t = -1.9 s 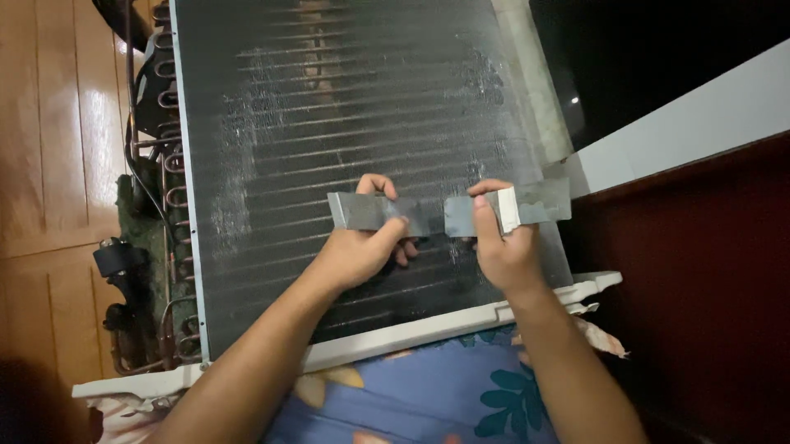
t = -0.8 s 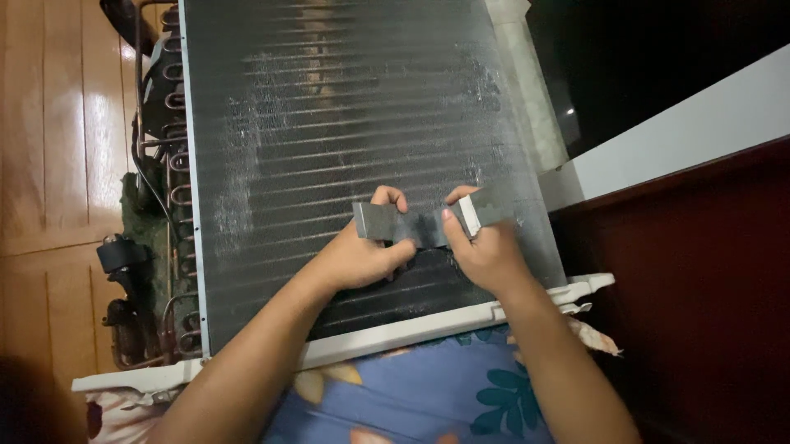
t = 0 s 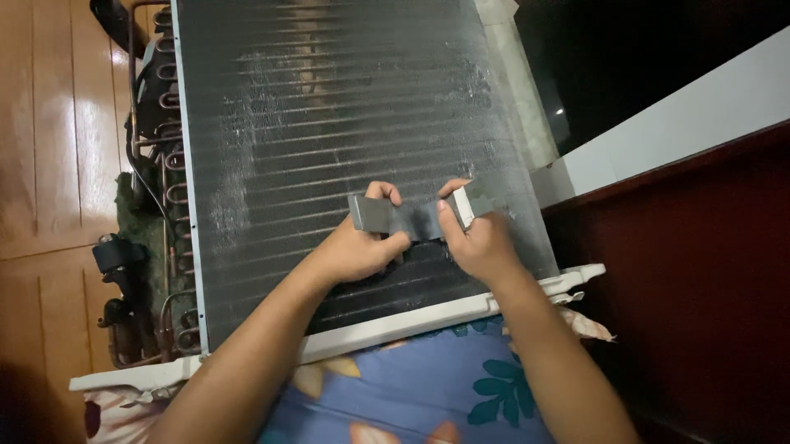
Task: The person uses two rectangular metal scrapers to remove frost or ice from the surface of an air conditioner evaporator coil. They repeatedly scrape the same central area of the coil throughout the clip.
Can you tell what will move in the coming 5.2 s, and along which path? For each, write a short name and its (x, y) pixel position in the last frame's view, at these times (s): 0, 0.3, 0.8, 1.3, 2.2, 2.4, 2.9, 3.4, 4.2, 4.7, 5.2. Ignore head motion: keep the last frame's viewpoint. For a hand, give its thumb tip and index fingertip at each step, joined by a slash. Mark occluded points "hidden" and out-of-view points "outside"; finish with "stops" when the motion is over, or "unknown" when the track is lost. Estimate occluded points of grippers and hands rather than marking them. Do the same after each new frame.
plain gray metal scraper: (381, 216) (381, 217) (374, 213) (372, 218) (386, 224) (387, 224) (389, 227) (390, 227) (391, 233) (390, 236) (375, 220)
metal scraper with white band: (465, 207) (459, 209) (479, 202) (466, 212) (466, 212) (464, 213) (465, 220) (473, 221) (464, 226) (463, 231) (477, 226)
left hand: (404, 243)/(400, 210) (404, 246)/(398, 211) (401, 234)/(394, 203) (404, 238)/(398, 213) (411, 240)/(404, 216) (414, 244)/(405, 218) (413, 251)/(407, 222) (416, 248)/(406, 219) (420, 255)/(409, 223) (422, 254)/(408, 225) (419, 237)/(405, 208)
right hand: (444, 208)/(441, 204) (441, 212)/(436, 209) (456, 197)/(453, 192) (443, 213)/(439, 207) (441, 213)/(434, 208) (442, 214)/(433, 207) (441, 223)/(436, 220) (446, 223)/(440, 220) (442, 229)/(436, 231) (441, 231)/(434, 227) (446, 224)/(441, 221)

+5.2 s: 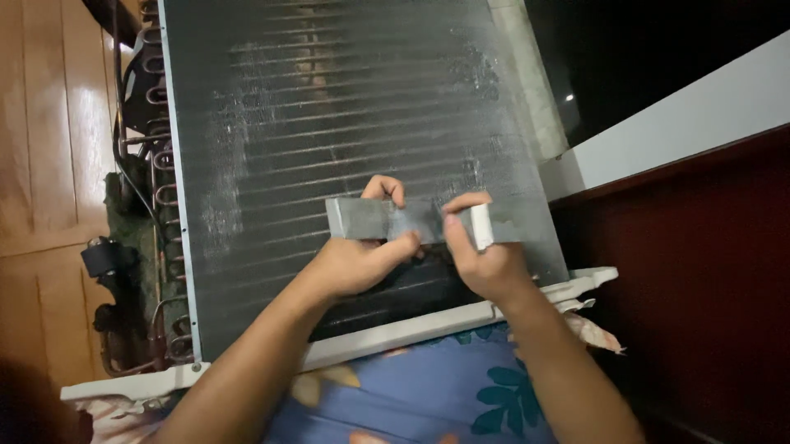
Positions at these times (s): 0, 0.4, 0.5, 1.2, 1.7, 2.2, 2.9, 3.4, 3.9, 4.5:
plain gray metal scraper: (375, 220) (380, 221) (385, 227) (383, 223) (386, 227) (390, 230) (365, 249) (372, 256) stops
metal scraper with white band: (484, 224) (498, 217) (488, 221) (477, 208) (467, 213) (467, 217) (460, 256) (457, 259) stops
left hand: (422, 237)/(407, 207) (412, 242)/(401, 213) (414, 246)/(404, 217) (407, 236)/(400, 214) (408, 243)/(403, 217) (411, 245)/(404, 219) (391, 290)/(383, 283) (396, 300)/(389, 288) stops
right hand: (451, 222)/(445, 220) (468, 215)/(463, 213) (465, 219)/(459, 214) (446, 230)/(441, 204) (437, 243)/(435, 213) (437, 243)/(438, 211) (424, 292)/(432, 252) (422, 291)/(430, 256) stops

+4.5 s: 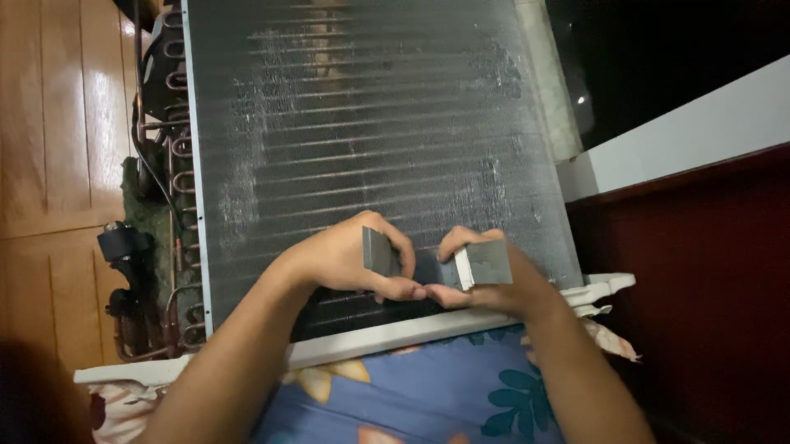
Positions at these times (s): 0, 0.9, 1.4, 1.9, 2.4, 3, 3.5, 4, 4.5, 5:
plain gray metal scraper: (383, 254) (389, 253) (388, 252) (409, 253) (440, 229) (429, 236) (432, 243) (435, 242) stops
metal scraper with white band: (469, 266) (468, 271) (570, 237) (535, 226) (528, 228) (527, 233) (526, 234) stops
left hand: (411, 297)/(401, 288) (413, 294)/(408, 284) (428, 287)/(422, 273) (435, 293)/(428, 256) (469, 256)/(470, 236) (452, 265)/(462, 233) (454, 268)/(462, 237) (460, 268)/(464, 237) (463, 270)/(467, 239) (467, 270)/(469, 236)
right hand: (432, 292)/(438, 263) (429, 300)/(440, 268) (523, 233)/(528, 221) (507, 239)/(517, 221) (509, 229)/(509, 214) (507, 245)/(510, 221) (506, 240)/(511, 220) (502, 244)/(508, 226) (507, 247)/(508, 226) (506, 250)/(505, 225)

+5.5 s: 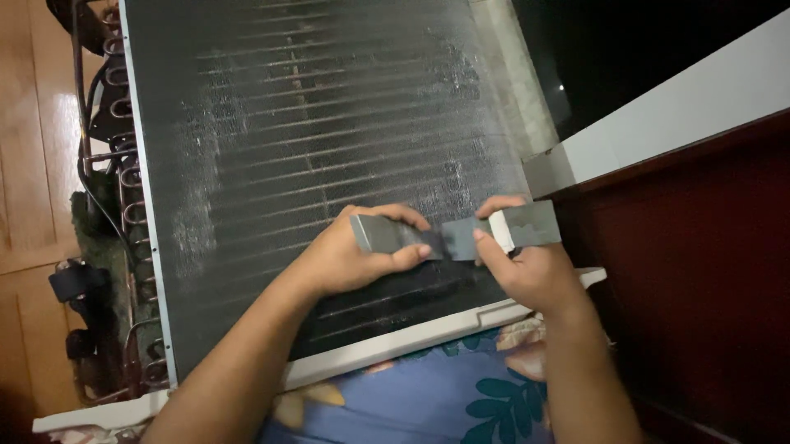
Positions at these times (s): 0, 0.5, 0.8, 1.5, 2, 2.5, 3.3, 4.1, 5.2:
metal scraper with white band: (501, 231) (492, 236) (494, 237) (492, 237) (480, 242) stops
left hand: (421, 259)/(424, 234) (421, 268)/(423, 245) (426, 270)/(427, 246) (426, 268)/(429, 245) (426, 272)/(429, 248) (417, 267)/(422, 244) (426, 269)/(423, 242) (423, 267)/(427, 238) (404, 240)/(404, 235)
right hand: (482, 241)/(481, 215) (474, 253)/(471, 227) (475, 251)/(472, 227) (474, 252)/(472, 230) (465, 250)/(453, 225) (462, 237)/(448, 231) (461, 237)/(447, 232) (460, 238)/(448, 234) (449, 244)/(447, 235)

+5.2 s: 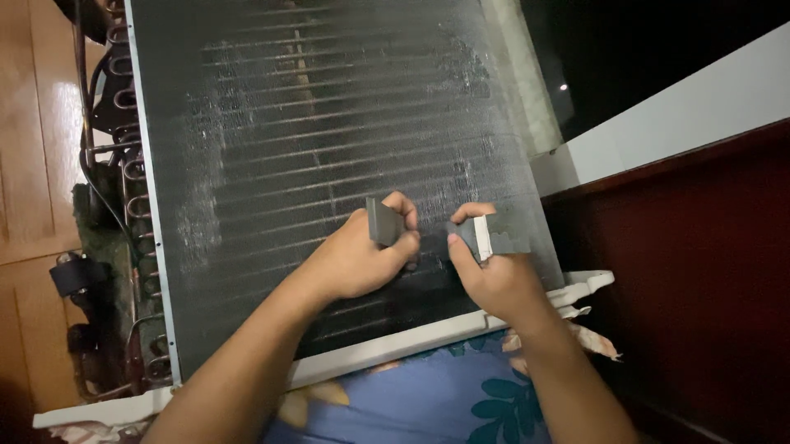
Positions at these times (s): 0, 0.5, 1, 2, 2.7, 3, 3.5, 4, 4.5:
plain gray metal scraper: (386, 224) (391, 229) (409, 240) (411, 242) (412, 241) (416, 244) (410, 242) (399, 234) (395, 230)
metal scraper with white band: (485, 237) (490, 226) (491, 226) (490, 230) (490, 230) (490, 231) (482, 236) (513, 234) (493, 235)
left hand: (412, 238)/(411, 233) (418, 247)/(412, 234) (438, 258)/(431, 238) (443, 259)/(433, 236) (446, 258)/(434, 237) (444, 260)/(435, 238) (441, 255)/(437, 236) (428, 249)/(430, 227) (423, 247)/(420, 230)
right hand: (455, 242)/(454, 234) (459, 232)/(454, 214) (470, 226)/(457, 216) (468, 230)/(456, 231) (467, 229)/(457, 228) (468, 230)/(457, 233) (461, 234)/(448, 235) (488, 219)/(472, 223) (471, 225)/(455, 230)

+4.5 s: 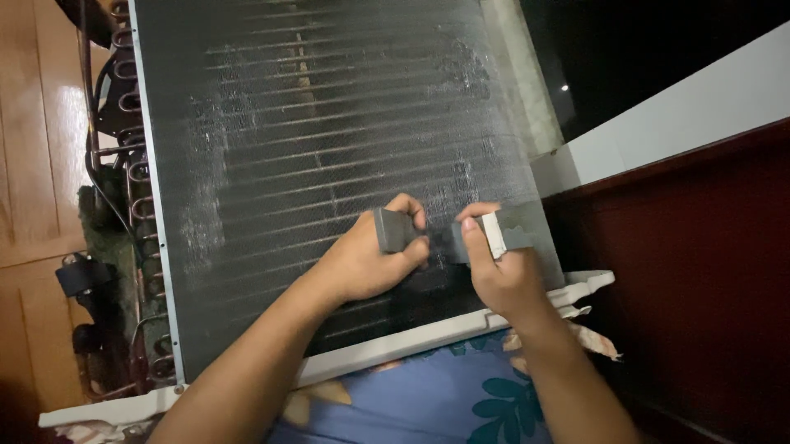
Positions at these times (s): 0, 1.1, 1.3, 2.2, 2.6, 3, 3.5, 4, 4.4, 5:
plain gray metal scraper: (396, 231) (402, 237) (405, 238) (384, 223) (349, 221) (337, 217) (327, 209) (350, 212) (362, 220) (369, 221)
metal scraper with white band: (494, 234) (482, 237) (482, 236) (484, 241) (498, 227) (468, 178) (468, 195) (460, 203) (478, 205) (466, 210)
left hand: (424, 247)/(421, 231) (436, 260)/(426, 239) (439, 262)/(427, 241) (422, 245)/(409, 234) (389, 237)/(383, 233) (372, 223)/(370, 222) (367, 214)/(363, 218) (388, 231)/(378, 229) (390, 250)/(388, 230) (389, 254)/(387, 230)
right hand: (471, 225)/(456, 230) (455, 233)/(445, 234) (457, 232)/(448, 234) (453, 237)/(447, 234) (458, 221)/(465, 218) (425, 178)/(432, 169) (442, 183)/(433, 194) (426, 196)/(431, 201) (458, 193)/(449, 206) (445, 197)/(431, 208)

